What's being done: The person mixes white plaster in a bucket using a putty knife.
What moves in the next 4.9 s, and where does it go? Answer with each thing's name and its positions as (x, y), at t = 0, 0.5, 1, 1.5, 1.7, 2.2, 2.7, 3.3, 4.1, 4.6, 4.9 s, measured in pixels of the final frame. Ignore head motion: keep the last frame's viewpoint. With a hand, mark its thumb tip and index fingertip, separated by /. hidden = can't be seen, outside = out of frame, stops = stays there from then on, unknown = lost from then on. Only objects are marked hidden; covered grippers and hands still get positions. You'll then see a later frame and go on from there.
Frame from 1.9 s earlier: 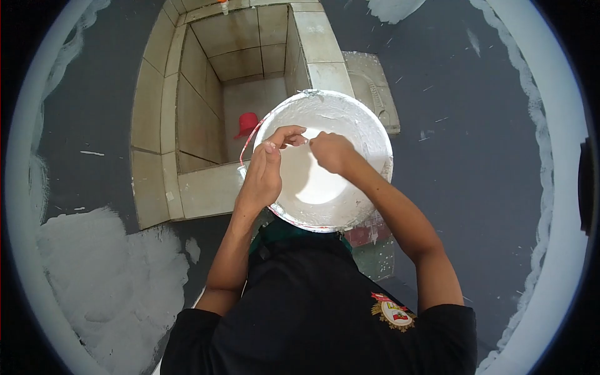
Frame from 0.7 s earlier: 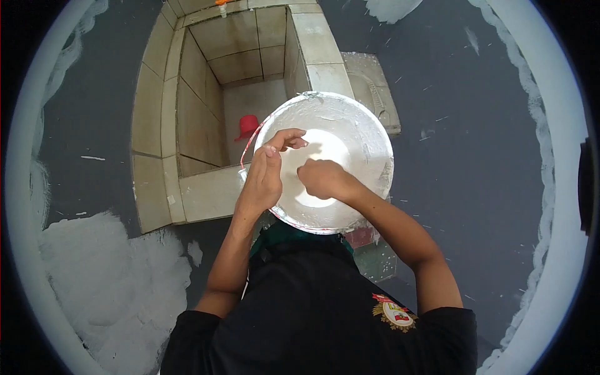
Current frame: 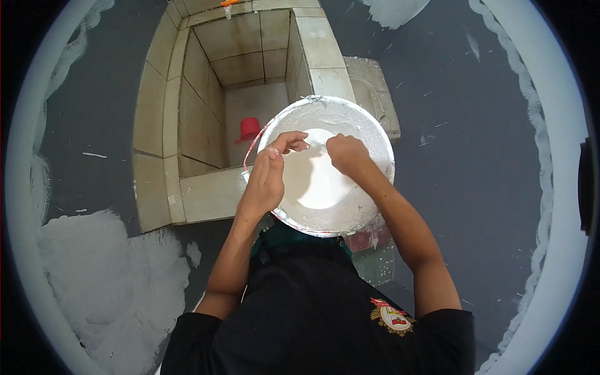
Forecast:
blue-handled plaster-coated mixing tool: (320, 146) (304, 178) (322, 177) (321, 173) (324, 168) (333, 155) (329, 163) (318, 191) (310, 164) stops
left hand: (272, 145)/(304, 137) (270, 145)/(303, 137) (270, 143)/(302, 135) (267, 144)/(302, 137) (269, 145)/(301, 135) (268, 145)/(301, 135) (265, 145)/(300, 135) (265, 145)/(300, 136) outside/(418, 340) outside outside
right hand: (336, 153)/(335, 150) (311, 179)/(318, 183) (334, 182)/(341, 181) (331, 179)/(331, 180) (340, 185)/(339, 185) (348, 165)/(352, 165) (341, 169)/(344, 170) (333, 195)/(330, 190) (324, 178)/(324, 179) stops

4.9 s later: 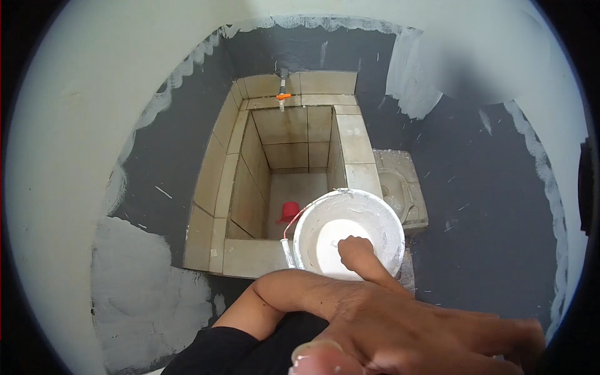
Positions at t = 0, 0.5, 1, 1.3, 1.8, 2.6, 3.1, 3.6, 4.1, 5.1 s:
blue-handled plaster-coated mixing tool: (335, 244) (336, 245) hidden hidden hidden (339, 237) (337, 261) hidden hidden hidden
left hand: (424, 366)/outside (426, 340)/(451, 348) (364, 258)/(360, 257) (372, 274)/(361, 270) (366, 285)/(376, 275) (321, 227)/(320, 226) (324, 230)/(323, 229) (323, 228)/(328, 226) (326, 233)/(330, 229) (335, 239)/(333, 235)
right hand: (347, 255)/(346, 252) (344, 254)/(348, 251) (335, 256)/(335, 249) (340, 244)/(338, 239) (343, 247)/(342, 244) (349, 238)/(347, 237) (344, 264)/(345, 262) (351, 261)/(352, 261) (358, 250)/(357, 249) (347, 245)/(345, 243)

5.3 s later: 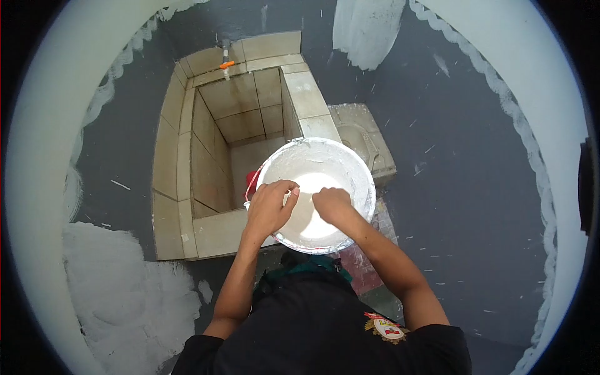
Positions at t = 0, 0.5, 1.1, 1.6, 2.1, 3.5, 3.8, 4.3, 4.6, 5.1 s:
blue-handled plaster-coated mixing tool: hidden hidden hidden (307, 195) (308, 221) (303, 221) (302, 207) (301, 182) (323, 217) hidden
left hand: (297, 191)/(294, 188) (295, 172)/(301, 180) (272, 167)/(287, 174) (269, 166)/(288, 175) (270, 168)/(288, 177) (261, 166)/(285, 173) stops
right hand: (322, 204)/(321, 205) (325, 197)/(323, 195) (326, 193)/(324, 193) (315, 193)/(316, 191) (311, 219)/(314, 215) (306, 216)/(308, 215) (320, 193)/(322, 193) (312, 189)/(312, 186) (323, 210)/(328, 207) (329, 208)/(331, 206)

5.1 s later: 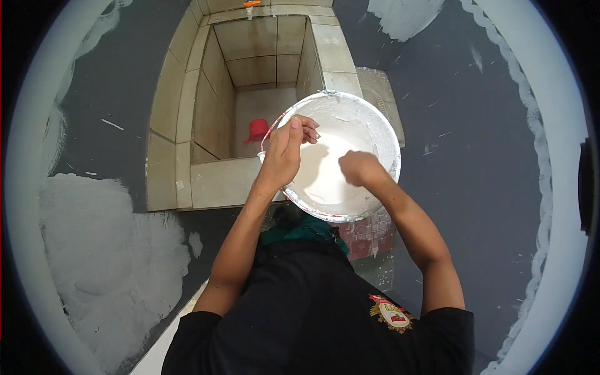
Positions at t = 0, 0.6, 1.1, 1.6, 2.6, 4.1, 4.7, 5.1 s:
blue-handled plaster-coated mixing tool: hidden hidden (334, 160) (334, 143) (311, 148) (331, 148) (317, 151) (315, 154)
left hand: (295, 116)/(315, 130) (296, 116)/(315, 129) (294, 114)/(317, 128) (289, 115)/(315, 128) (259, 111)/(298, 114) stops
right hand: (348, 172)/(350, 170) (341, 179)/(345, 178) (347, 163)/(348, 160) (341, 144)/(346, 145) (315, 144)/(328, 156) (338, 147)/(353, 152) (324, 144)/(333, 162) (325, 150)/(322, 168)

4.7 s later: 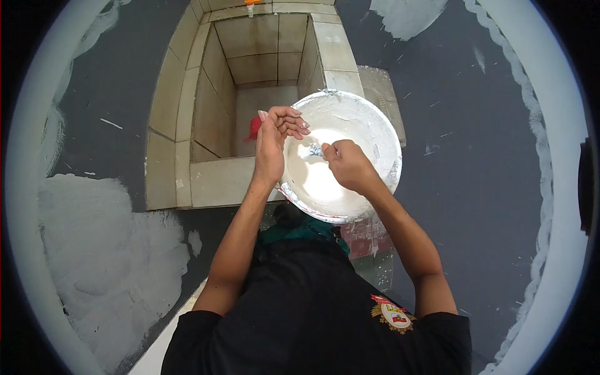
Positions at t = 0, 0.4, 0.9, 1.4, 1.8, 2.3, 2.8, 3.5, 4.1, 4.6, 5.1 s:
blue-handled plaster-coated mixing tool: (317, 151) (315, 154) (317, 154) (322, 138) (342, 132) (334, 128) (360, 129) (370, 129) (366, 174) (362, 175) (374, 150)
right hand: (325, 144)/(333, 163) (325, 150)/(322, 168) (324, 149)/(323, 165) (329, 149)/(337, 144) (351, 145)/(358, 143) (341, 138)/(347, 138) (365, 134)/(372, 139) (378, 133)/(385, 139) (379, 174)/(381, 175) (373, 169)/(371, 165) (391, 146)/(389, 143)

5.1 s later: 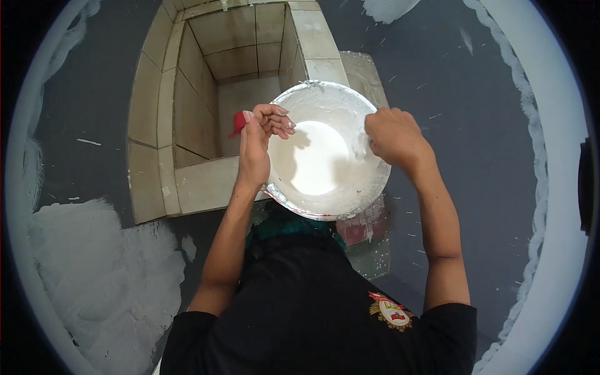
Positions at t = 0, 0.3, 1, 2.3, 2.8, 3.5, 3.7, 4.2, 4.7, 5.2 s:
blue-handled plaster-coated mixing tool: (363, 142) (363, 134) (346, 184) (334, 195) (313, 191) (305, 169) (310, 158) (301, 171) (318, 159) (311, 146)
right hand: (381, 138)/(378, 134) (384, 135)/(379, 131) (362, 171)/(362, 168) (348, 188)/(353, 186) (323, 183)/(342, 186) (318, 158)/(329, 168) (318, 154)/(331, 162) (311, 164)/(325, 175) (326, 161)/(337, 164) (321, 150)/(332, 159)

